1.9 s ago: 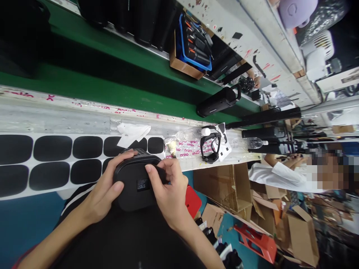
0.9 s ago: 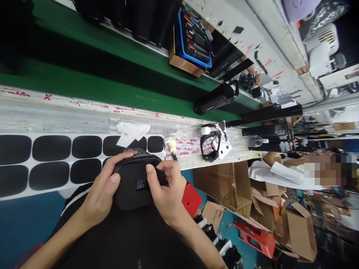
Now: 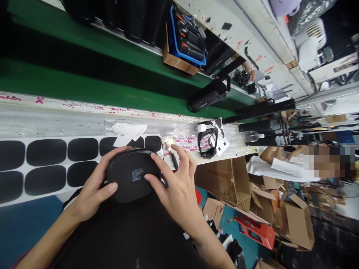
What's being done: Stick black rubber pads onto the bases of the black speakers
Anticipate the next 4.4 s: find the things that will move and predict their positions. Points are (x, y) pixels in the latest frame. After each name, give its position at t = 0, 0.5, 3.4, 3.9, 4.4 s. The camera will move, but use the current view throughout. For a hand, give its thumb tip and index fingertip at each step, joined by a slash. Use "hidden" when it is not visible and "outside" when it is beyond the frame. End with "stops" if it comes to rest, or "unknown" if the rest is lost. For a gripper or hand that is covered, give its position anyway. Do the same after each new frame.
black speaker with handle: (132, 174) (132, 171) (148, 132) (144, 134) (139, 153)
left hand: (118, 180)/(121, 149) (128, 188)/(120, 146) unknown
right hand: (147, 177)/(151, 156) (142, 185)/(155, 147) (184, 188)/(152, 130) (179, 198)/(172, 117) (171, 134)/(147, 123)

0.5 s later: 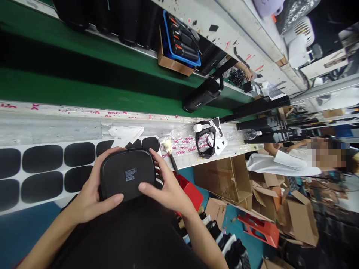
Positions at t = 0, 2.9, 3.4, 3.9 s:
black speaker with handle: (128, 174) (138, 135) (136, 137) (132, 156)
right hand: (138, 187)/(150, 149) (173, 189)/(144, 132) (166, 199)/(164, 119) (162, 136)/(141, 125)

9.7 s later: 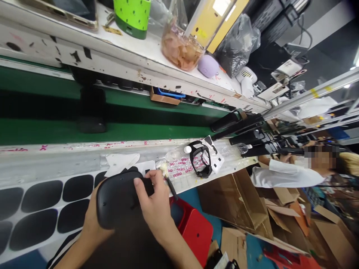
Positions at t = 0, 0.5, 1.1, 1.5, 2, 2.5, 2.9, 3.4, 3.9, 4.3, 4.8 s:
black speaker with handle: (121, 200) (117, 206) (113, 210) (114, 208) (118, 208) (116, 207) (116, 206) (119, 211) (116, 203) (115, 208) (115, 210)
black rubber pad: (143, 187) (139, 198) (128, 210) (120, 212) (117, 211) (116, 211) (117, 208) (113, 210) (169, 234) (116, 209) (112, 212)
left hand: (121, 211)/(103, 181) (127, 226)/(93, 183) (106, 252)/(100, 184) (91, 245)/(104, 187) (91, 226)/(104, 187) (96, 215)/(105, 186) (101, 216)/(106, 183) (122, 242)/(110, 188) (117, 230)/(102, 183) (118, 233)/(103, 185) (118, 244)/(105, 188)
right hand: (137, 181)/(142, 181) (143, 171)/(147, 177) (130, 190)/(147, 184) (116, 195)/(134, 184) (116, 193)/(134, 184) (116, 193)/(134, 184) (116, 191)/(132, 183) (115, 198)/(124, 194) (157, 199)/(159, 202) (116, 193)/(131, 184) (116, 196)/(128, 187)

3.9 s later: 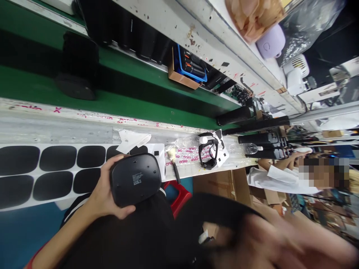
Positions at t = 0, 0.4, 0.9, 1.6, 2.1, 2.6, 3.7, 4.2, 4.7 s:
black rubber pad: (210, 228) (139, 187) (136, 189) (137, 188) (136, 184) (135, 181) (135, 183) (134, 181) (135, 181)
left hand: (135, 204)/(122, 158) (137, 208)/(123, 160) (137, 217)/(125, 164) (137, 215)/(125, 162) (138, 209)/(125, 159) (123, 195)/(126, 155) (111, 187)/(126, 158) (113, 185)/(127, 157) (121, 189)/(127, 156)
right hand: (190, 187)/(197, 193) (139, 172)/(154, 165) (139, 174)/(152, 168) (142, 172)/(154, 169) (143, 169)/(153, 166) (141, 165)/(151, 162) (146, 165)/(152, 166) (148, 162)/(152, 163) (149, 161)/(151, 162)

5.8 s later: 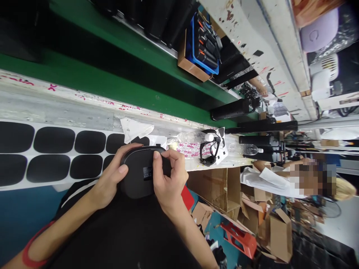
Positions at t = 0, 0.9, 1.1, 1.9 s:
black speaker with handle: (141, 171) (142, 164) (142, 163) (142, 175)
black rubber pad: (142, 173) (142, 163) (142, 162) (142, 178)
left hand: (127, 163)/(138, 146) (134, 176)/(136, 140) (134, 174)/(135, 139) (144, 165)/(139, 148)
right hand: (157, 155)/(160, 156) (139, 178)/(156, 149) (140, 178)/(152, 151) (145, 182)/(156, 150)

